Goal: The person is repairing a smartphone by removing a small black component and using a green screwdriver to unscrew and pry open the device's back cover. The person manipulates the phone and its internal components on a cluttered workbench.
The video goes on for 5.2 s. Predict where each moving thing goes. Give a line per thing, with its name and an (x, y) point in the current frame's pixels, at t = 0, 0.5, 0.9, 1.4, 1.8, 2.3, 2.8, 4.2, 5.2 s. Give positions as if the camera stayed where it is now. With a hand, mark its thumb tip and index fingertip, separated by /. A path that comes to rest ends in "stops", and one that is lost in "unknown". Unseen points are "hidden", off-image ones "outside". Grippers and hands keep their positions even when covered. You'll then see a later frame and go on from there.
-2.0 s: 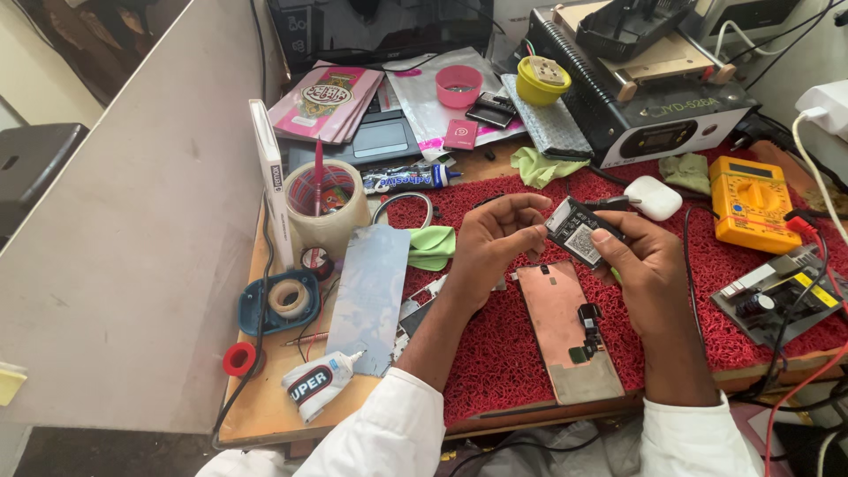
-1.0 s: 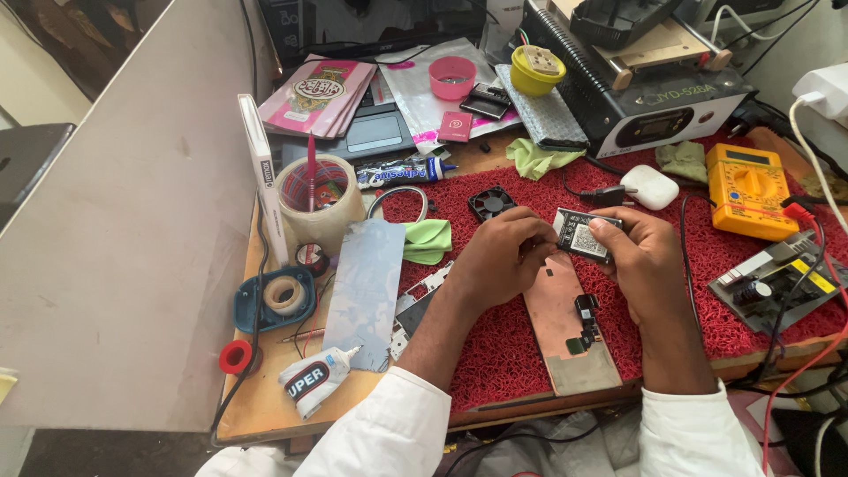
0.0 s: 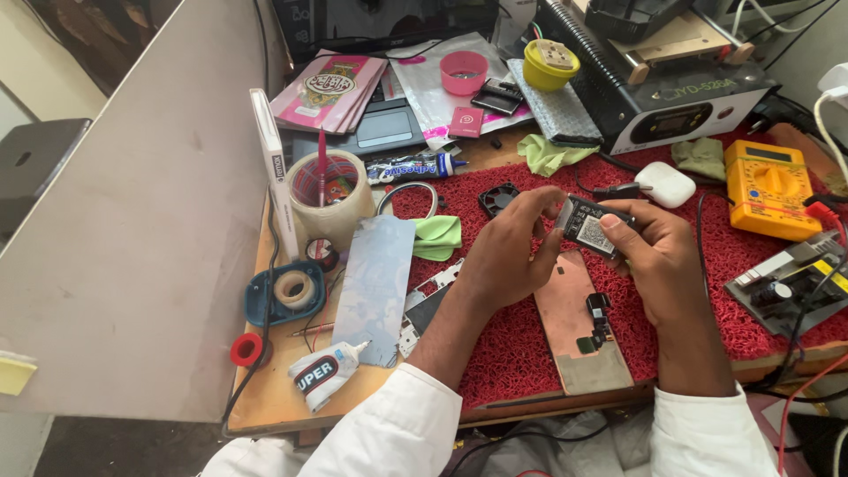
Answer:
small black phone battery: (592, 227) (576, 219) (570, 224) (565, 228) (564, 230) (549, 200) (562, 228) (565, 232) (570, 224)
left hand: (560, 233)/(560, 193) (550, 218)/(549, 185) (554, 221)/(551, 188) (549, 224)/(554, 190) (546, 224)/(554, 195) (532, 181)/(542, 154) (542, 217)/(552, 184) (547, 219)/(555, 188) (554, 213)/(552, 187)
right hand: (607, 220)/(595, 211) (587, 233)/(584, 209) (580, 243)/(576, 218) (572, 248)/(574, 223) (567, 253)/(570, 219) (579, 280)/(589, 248) (587, 275)/(597, 243) (551, 252)/(573, 196) (568, 236)/(569, 214)

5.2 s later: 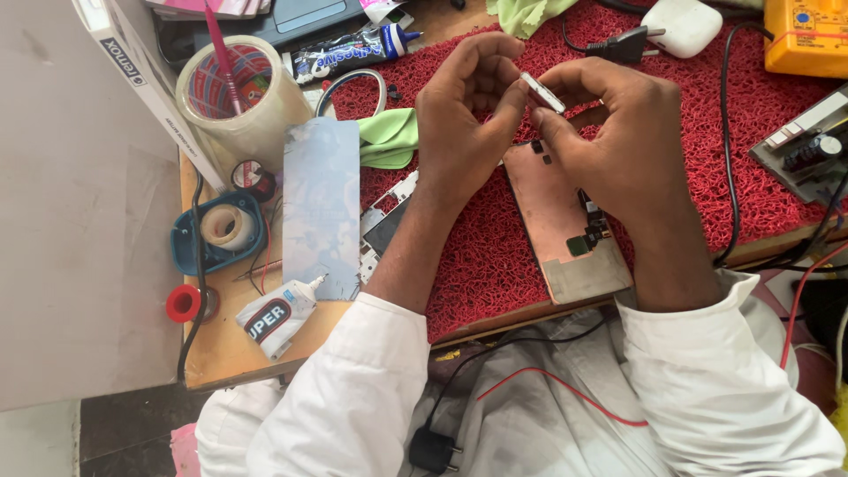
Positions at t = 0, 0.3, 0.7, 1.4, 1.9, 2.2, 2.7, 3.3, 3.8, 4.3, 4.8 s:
small black phone battery: (542, 94) (566, 98) (599, 123) (666, 231) (609, 49) (590, 23) (580, 16) (568, 22) (578, 16) (562, 12) (559, 18)
left hand: (522, 84)/(515, 47) (541, 77)/(536, 50) (593, 105)/(573, 85) (626, 207)/(615, 186) (593, 47)/(598, 17) (572, 8)/outside (569, 3)/outside (597, 29)/outside (608, 27)/outside (591, 23)/outside (588, 43)/outside
right hand: (539, 111)/(537, 79) (555, 109)/(561, 76) (602, 135)/(604, 92) (691, 220)/(696, 196) (664, 35)/(653, 17) (647, 17)/outside (641, 3)/outside (621, 28)/outside (645, 1)/outside (628, 26)/outside (608, 38)/outside

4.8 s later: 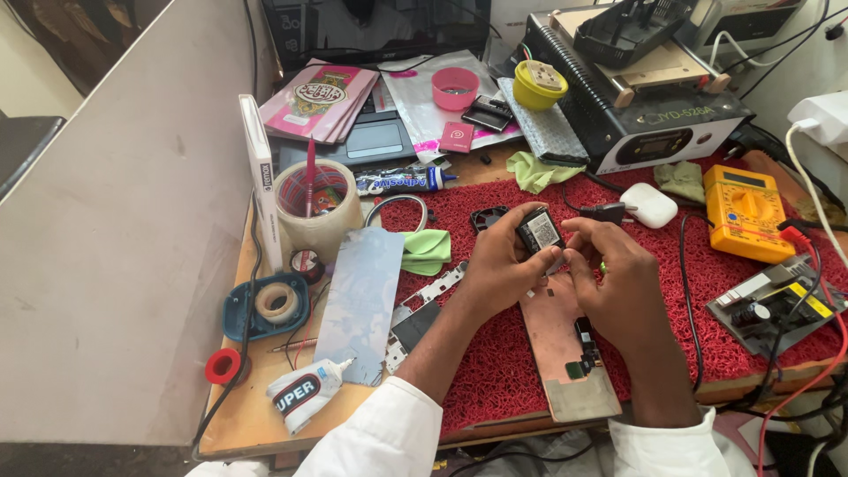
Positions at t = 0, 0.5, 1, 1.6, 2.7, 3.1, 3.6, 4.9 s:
small black phone battery: (541, 235) (547, 234) (547, 238) (535, 225) (558, 235) (545, 224) (551, 235) (546, 231)
left hand: (557, 251)/(548, 209) (562, 250)/(557, 215) (561, 249)/(553, 206) (553, 241)/(538, 195) (569, 245)/(557, 198) (560, 245)/(545, 198) (566, 251)/(554, 206) (559, 254)/(543, 201)
right hand: (569, 255)/(567, 222) (582, 247)/(584, 227) (600, 235)/(601, 223) (566, 240)/(567, 228) (611, 234)/(608, 234) (596, 231)/(585, 225) (583, 248)/(587, 221) (584, 254)/(583, 241)

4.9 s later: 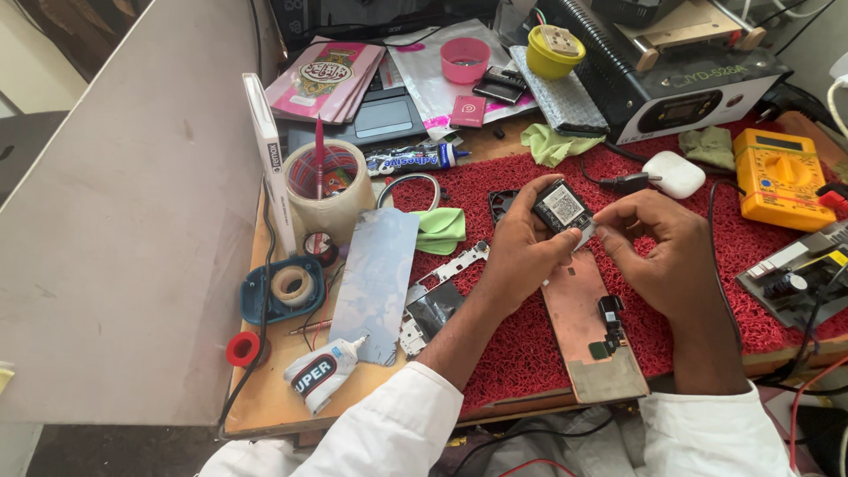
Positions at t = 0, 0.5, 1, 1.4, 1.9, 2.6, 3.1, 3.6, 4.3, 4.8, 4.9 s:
small black phone battery: (563, 209) (563, 211) (563, 211) (563, 210) (563, 210) (551, 221) (486, 181) (476, 190) (463, 201) stops
copper-backed phone display panel: (592, 326) (592, 326) (592, 326) (592, 326) (592, 326) (592, 326) (581, 320) (623, 285) (635, 276) (634, 266) (635, 262)
left hand: (576, 232)/(559, 179) (572, 237)/(558, 179) (566, 241)/(557, 180) (567, 243)/(556, 178) (567, 244)/(557, 177) (564, 235)/(561, 184) (515, 206)/(501, 174) (526, 221)/(518, 187) (562, 233)/(569, 208) stops
right hand: (603, 232)/(602, 219) (601, 233)/(601, 217) (600, 232)/(599, 216) (602, 232)/(599, 215) (601, 229)/(599, 215) (585, 253)/(583, 238) (553, 327)/(597, 249) (598, 300)/(634, 224) (617, 288)/(647, 229) (654, 256)/(643, 234) (661, 245)/(651, 221)

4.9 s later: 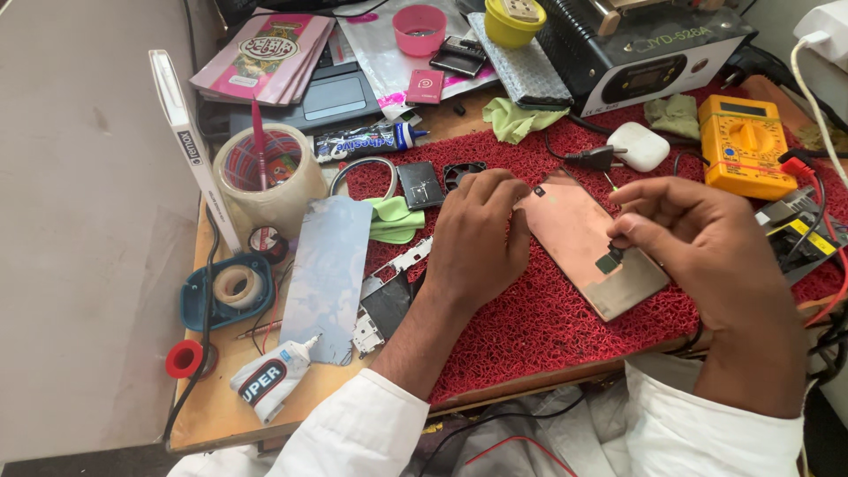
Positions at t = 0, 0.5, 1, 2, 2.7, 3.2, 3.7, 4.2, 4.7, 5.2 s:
copper-backed phone display panel: (591, 248) (579, 248) (554, 236) (559, 229) (536, 230) (533, 230) stops
green precision screwdriver: (617, 192) (617, 192) (617, 192) (689, 195) (572, 234) (575, 230) (573, 227) (567, 226) stops
left hand: (519, 211)/(522, 191) (515, 199)/(510, 168) (504, 203)/(500, 158) (504, 194)/(510, 143) (487, 193)/(493, 162) stops
right hand: (622, 225)/(612, 200) (689, 202)/(647, 209) (622, 224)/(615, 198) (692, 188)/(691, 162) (557, 229)/(544, 208) (542, 231)/(541, 216) stops

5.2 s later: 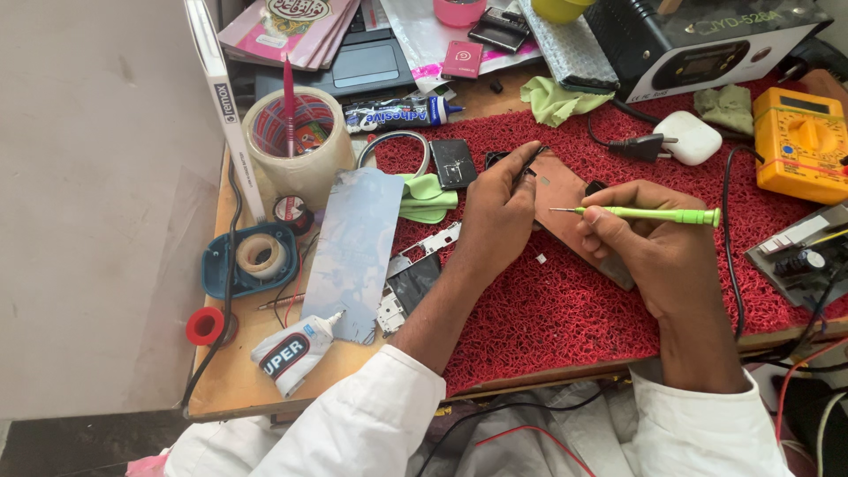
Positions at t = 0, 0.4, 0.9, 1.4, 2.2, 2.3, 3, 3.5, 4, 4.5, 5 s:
copper-backed phone display panel: (579, 217) (578, 217) (578, 218) (579, 217) (579, 217) (578, 217) (578, 217) (581, 213) (578, 216) (584, 215) (601, 213)
green precision screwdriver: (637, 213) (642, 208) (639, 211) (643, 209) (646, 214) (643, 215) (650, 206) (695, 202) (639, 220) (661, 208) (710, 209)
right hand: (592, 212)/(590, 204) (598, 202)/(593, 196) (592, 206)/(590, 198) (596, 205)/(594, 198) (596, 207)/(595, 201) (594, 209)/(593, 204) (600, 199)/(598, 195) (648, 185)/(645, 184) (591, 222)/(587, 210) (614, 198)/(613, 193) (677, 192)/(674, 170)

